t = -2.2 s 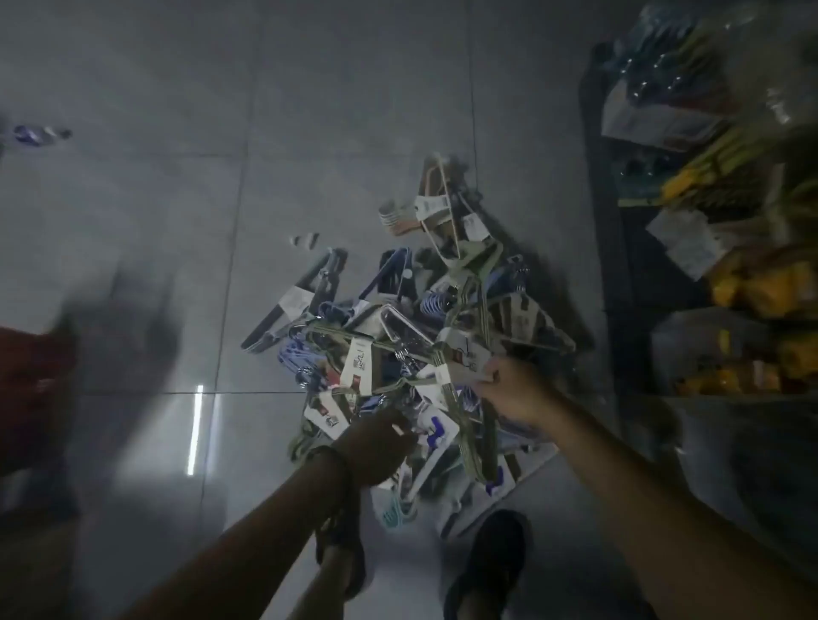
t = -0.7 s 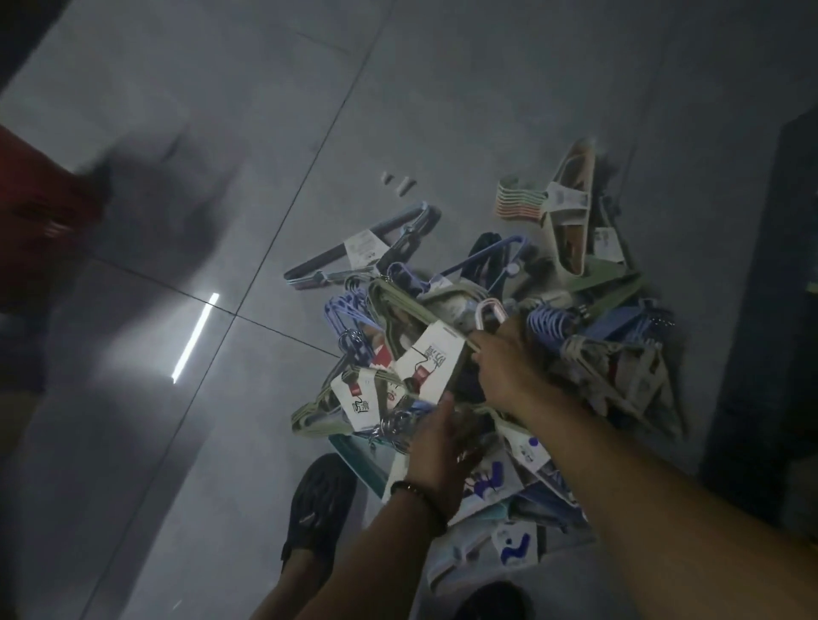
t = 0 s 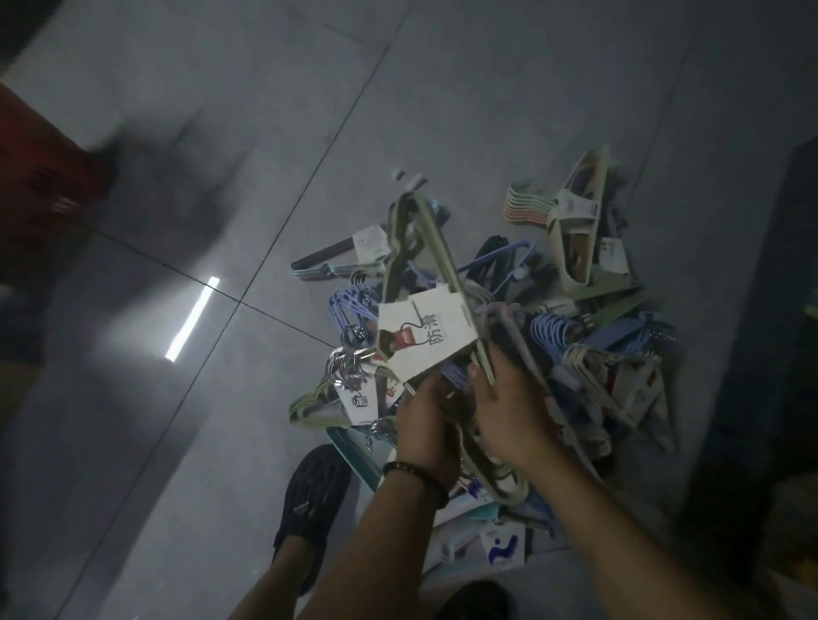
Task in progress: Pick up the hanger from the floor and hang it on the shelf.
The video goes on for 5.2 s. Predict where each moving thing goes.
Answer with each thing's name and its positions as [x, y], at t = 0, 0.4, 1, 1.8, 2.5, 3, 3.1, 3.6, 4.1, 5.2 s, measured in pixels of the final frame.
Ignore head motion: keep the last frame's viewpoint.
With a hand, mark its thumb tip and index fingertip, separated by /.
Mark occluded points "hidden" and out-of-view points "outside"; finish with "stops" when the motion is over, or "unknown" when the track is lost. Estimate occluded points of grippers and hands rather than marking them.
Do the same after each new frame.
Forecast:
green hanger pack: [427, 332] outside hidden hidden hidden hidden hidden hidden hidden hidden
green hanger pack: [454, 415] [563, 408] hidden hidden hidden hidden hidden hidden hidden hidden
left hand: [450, 378]/[463, 375] [544, 345]/[606, 303] unknown
right hand: [474, 365]/[468, 344] outside unknown

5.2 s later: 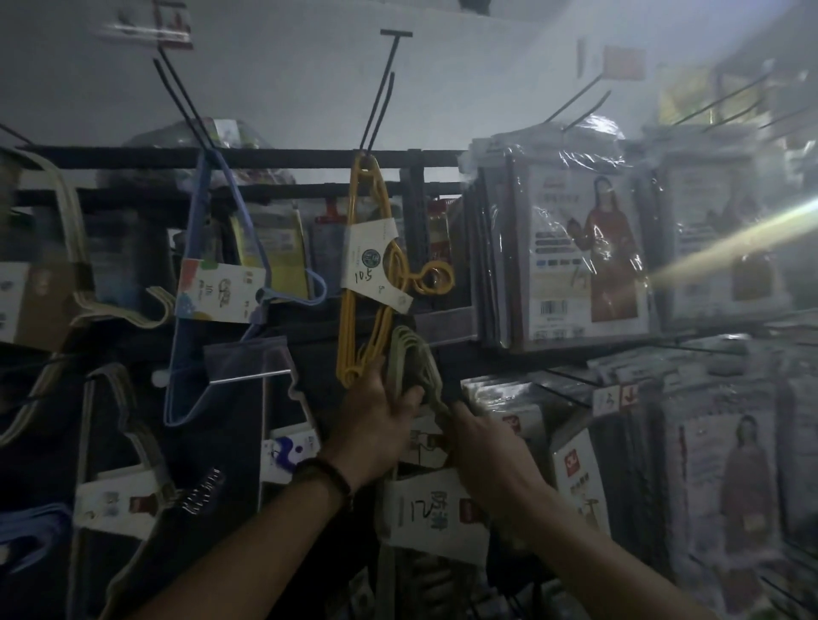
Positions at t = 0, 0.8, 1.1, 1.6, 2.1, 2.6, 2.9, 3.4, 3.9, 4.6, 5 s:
green hanger pack: [432, 511] [457, 478] [450, 454] [431, 442] hidden hidden hidden hidden hidden hidden hidden
left hand: [418, 382]/[401, 353] [430, 461]/[428, 388] [409, 467]/[416, 414] [380, 546]/[365, 532] unknown
right hand: [443, 426]/[448, 423] [456, 394]/[464, 397] [444, 391]/[446, 387] [431, 408]/[448, 387] unknown

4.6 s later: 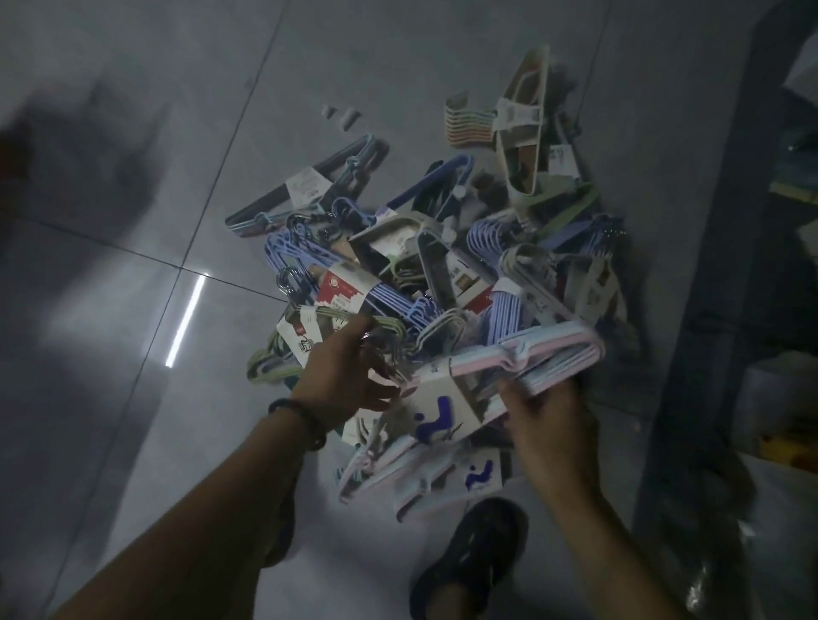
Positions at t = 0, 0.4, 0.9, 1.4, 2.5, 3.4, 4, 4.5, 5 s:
pastel hanger pack with blue logo: [441, 412] [430, 404] [423, 411] [464, 403] hidden hidden hidden hidden hidden
pastel hanger pack with blue logo: [403, 428] [394, 422] [405, 429] [427, 425] hidden hidden hidden hidden hidden
left hand: [366, 335]/[391, 337] [384, 353]/[391, 339] [418, 447]/[415, 472] [411, 404]/[393, 413] unknown
right hand: [500, 386]/[523, 364] [452, 392]/[453, 346] [459, 383]/[452, 372] [519, 453]/[513, 435] unknown

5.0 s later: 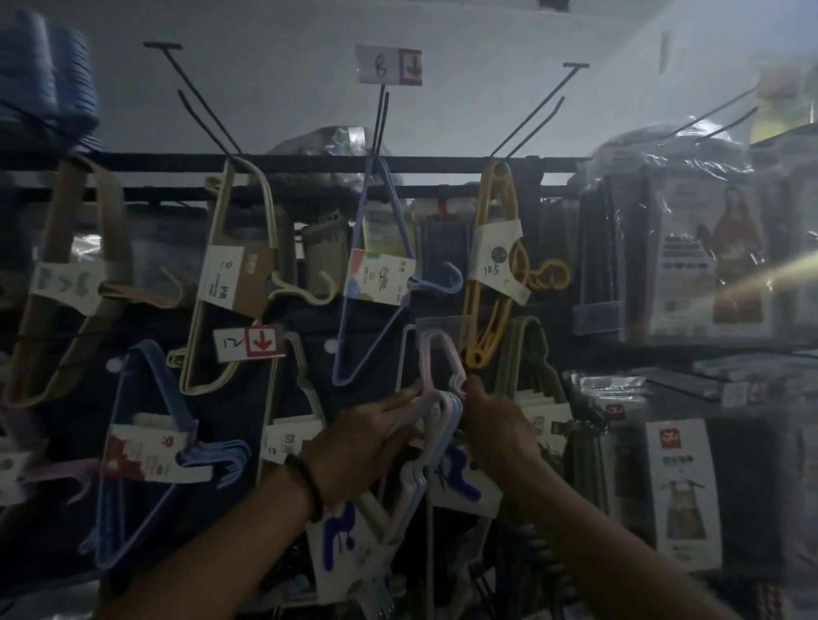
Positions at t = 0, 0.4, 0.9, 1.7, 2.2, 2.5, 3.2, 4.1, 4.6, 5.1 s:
pastel hanger pack with blue logo: [460, 476] [435, 443] [418, 432] [423, 426] [423, 426] [423, 426] [423, 426] hidden hidden hidden
pastel hanger pack with blue logo: [348, 539] [373, 511] [373, 506] [452, 472] [441, 453] [431, 437] [399, 465] hidden hidden hidden
left hand: [415, 425]/[439, 385] [399, 391]/[399, 421] [372, 387]/[376, 406] [429, 462]/[413, 401] [421, 444]/[411, 387] [422, 441]/[410, 390] outside unknown
right hand: [467, 431]/[468, 390] [431, 388]/[440, 378] [429, 375]/[433, 385] [468, 425]/[465, 392] [452, 395]/[457, 378] [447, 395]/[448, 374] outside unknown

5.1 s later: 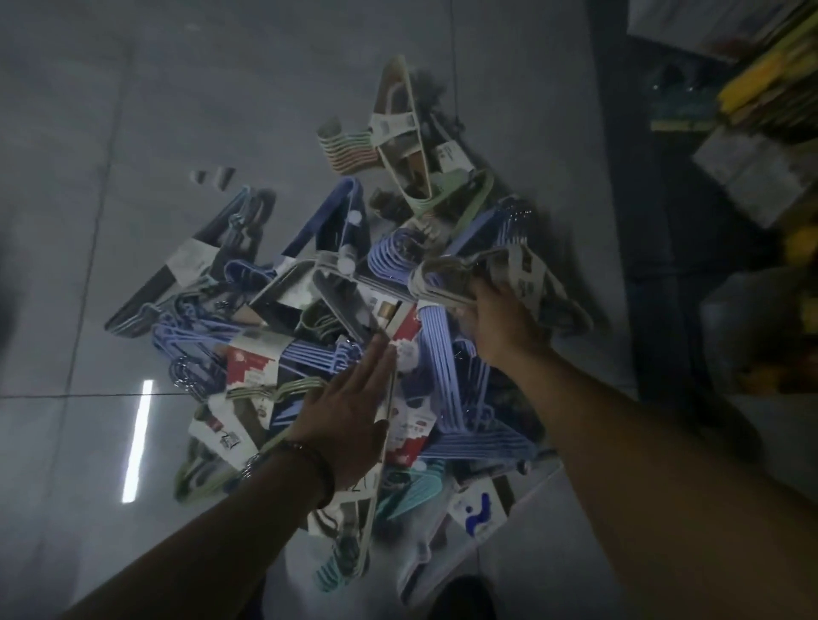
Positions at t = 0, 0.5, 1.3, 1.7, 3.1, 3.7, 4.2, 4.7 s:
beige hanger pack: [514, 284] [546, 279] [320, 494] [327, 471] hidden hidden hidden hidden
beige hanger pack: [358, 479] [358, 479] [335, 520] [347, 475] hidden hidden hidden hidden
left hand: [386, 422]/[392, 341] [295, 355]/[349, 383] [309, 583]/[311, 549] [330, 519]/[322, 521] unknown
right hand: [458, 308]/[459, 285] [521, 401]/[507, 362] [325, 484]/[376, 449] [332, 475]/[386, 439] unknown

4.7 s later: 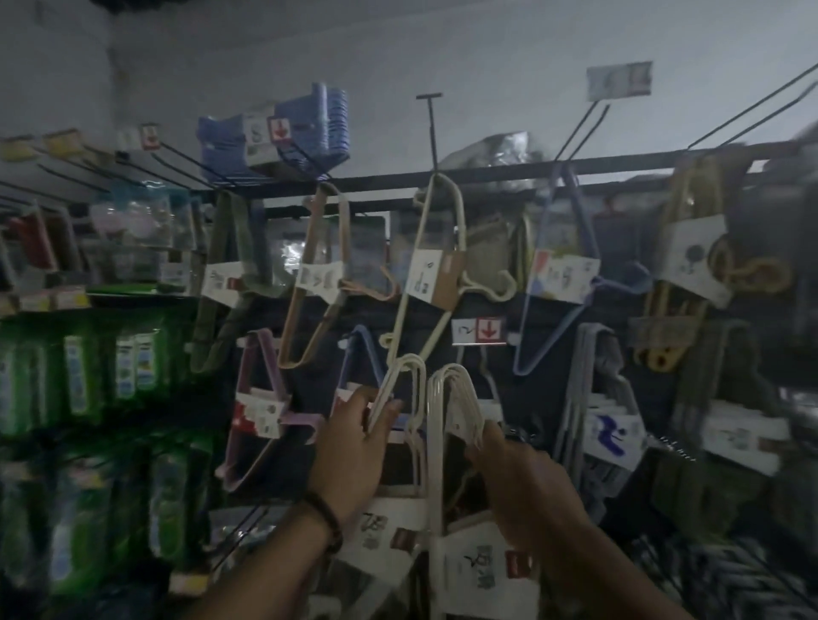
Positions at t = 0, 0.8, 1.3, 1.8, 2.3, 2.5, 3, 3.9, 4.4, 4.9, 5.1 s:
beige hanger pack: [483, 560] [489, 466] [477, 437] [466, 414] [462, 411] [462, 411] [462, 411] [462, 411] hidden hidden hidden
beige hanger pack: [383, 537] [374, 479] [388, 475] [409, 479] [453, 485] [472, 478] [486, 462] [470, 425] hidden hidden hidden
left hand: [396, 400]/[395, 410] [437, 395]/[455, 366] [435, 383]/[451, 364] [414, 380]/[422, 376] [447, 381]/[445, 383] [445, 412]/[434, 371] [457, 433]/[453, 384] [417, 515]/[414, 514] outside unknown
right hand: [469, 451]/[478, 446] [501, 402]/[506, 381] [489, 386]/[490, 374] [487, 380]/[490, 383] [471, 434]/[478, 431] [489, 425]/[497, 415] [509, 433]/[520, 387] [465, 435]/[495, 401] outside outside outside

